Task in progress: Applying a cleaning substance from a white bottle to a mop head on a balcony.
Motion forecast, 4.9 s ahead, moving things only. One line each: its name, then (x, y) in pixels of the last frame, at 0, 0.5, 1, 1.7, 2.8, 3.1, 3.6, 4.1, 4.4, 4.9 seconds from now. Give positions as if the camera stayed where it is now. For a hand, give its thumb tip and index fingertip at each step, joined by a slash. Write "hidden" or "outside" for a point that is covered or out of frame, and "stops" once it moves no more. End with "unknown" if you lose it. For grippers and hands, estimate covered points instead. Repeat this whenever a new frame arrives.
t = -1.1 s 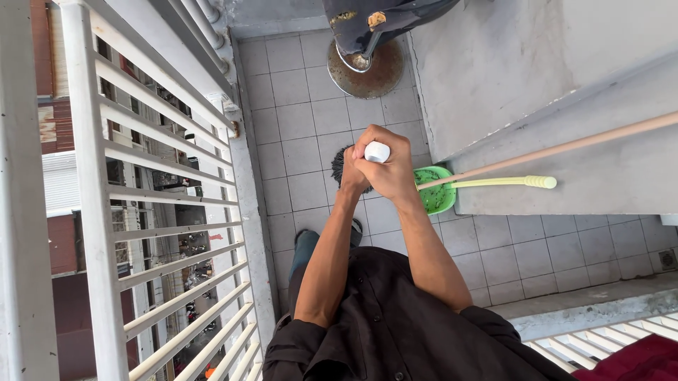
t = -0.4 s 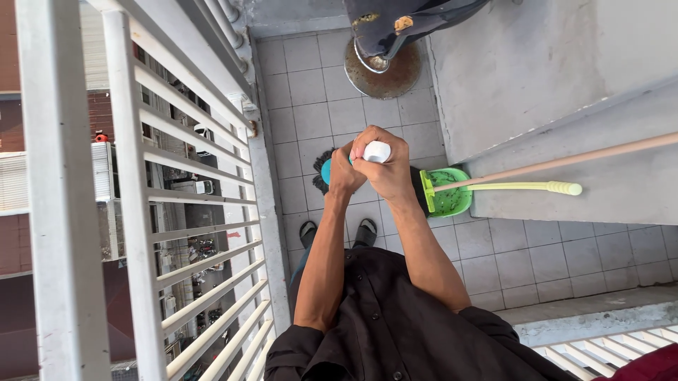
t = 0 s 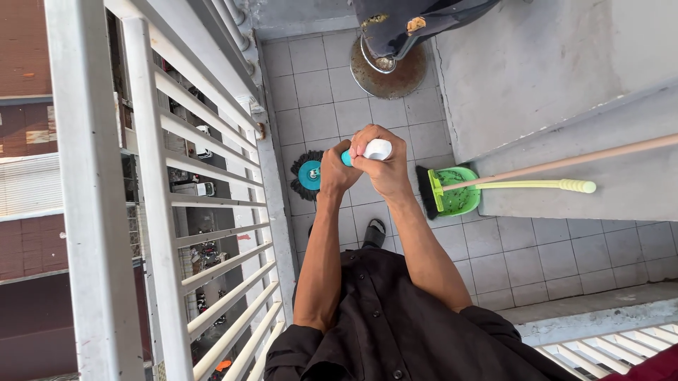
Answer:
spin mop with white and teal handle: (370, 151) (355, 143) (371, 141) (372, 147) (344, 150) (331, 151) (317, 157) (332, 151) (342, 151) (348, 145)
left hand: (366, 157)/(356, 152) (355, 153)/(350, 142) (372, 151)/(367, 143) (391, 152)/(385, 143) (352, 150)/(344, 151) (334, 153)/(326, 151) (323, 157)/(316, 151) (337, 152)/(329, 150) (350, 148)/(340, 150) (365, 141)/(365, 138)
right hand: (352, 160)/(361, 155) (341, 150)/(343, 141) (356, 144)/(360, 138) (361, 147)/(362, 144) (325, 157)/(324, 153) (308, 161)/(309, 156) (295, 164)/(293, 161) (311, 157)/(309, 152) (325, 154)/(322, 150) (335, 148)/(334, 142)

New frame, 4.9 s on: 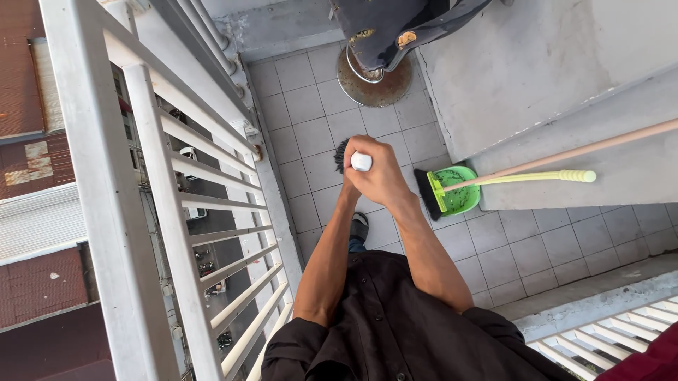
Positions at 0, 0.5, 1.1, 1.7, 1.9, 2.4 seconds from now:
spin mop with white and teal handle: (360, 162) (365, 151) (366, 121) (368, 112) stops
left hand: (374, 154)/(372, 151) (376, 149)/(369, 149) (363, 129)/(355, 127) (357, 127)/(349, 124) (360, 121)/(352, 122) (375, 117)/(368, 106)
right hand: (352, 168)/(352, 163) (355, 155)/(355, 152) (353, 126)/(355, 122) (355, 117)/(361, 111) (356, 112)/(357, 107) (359, 109)/(360, 102)

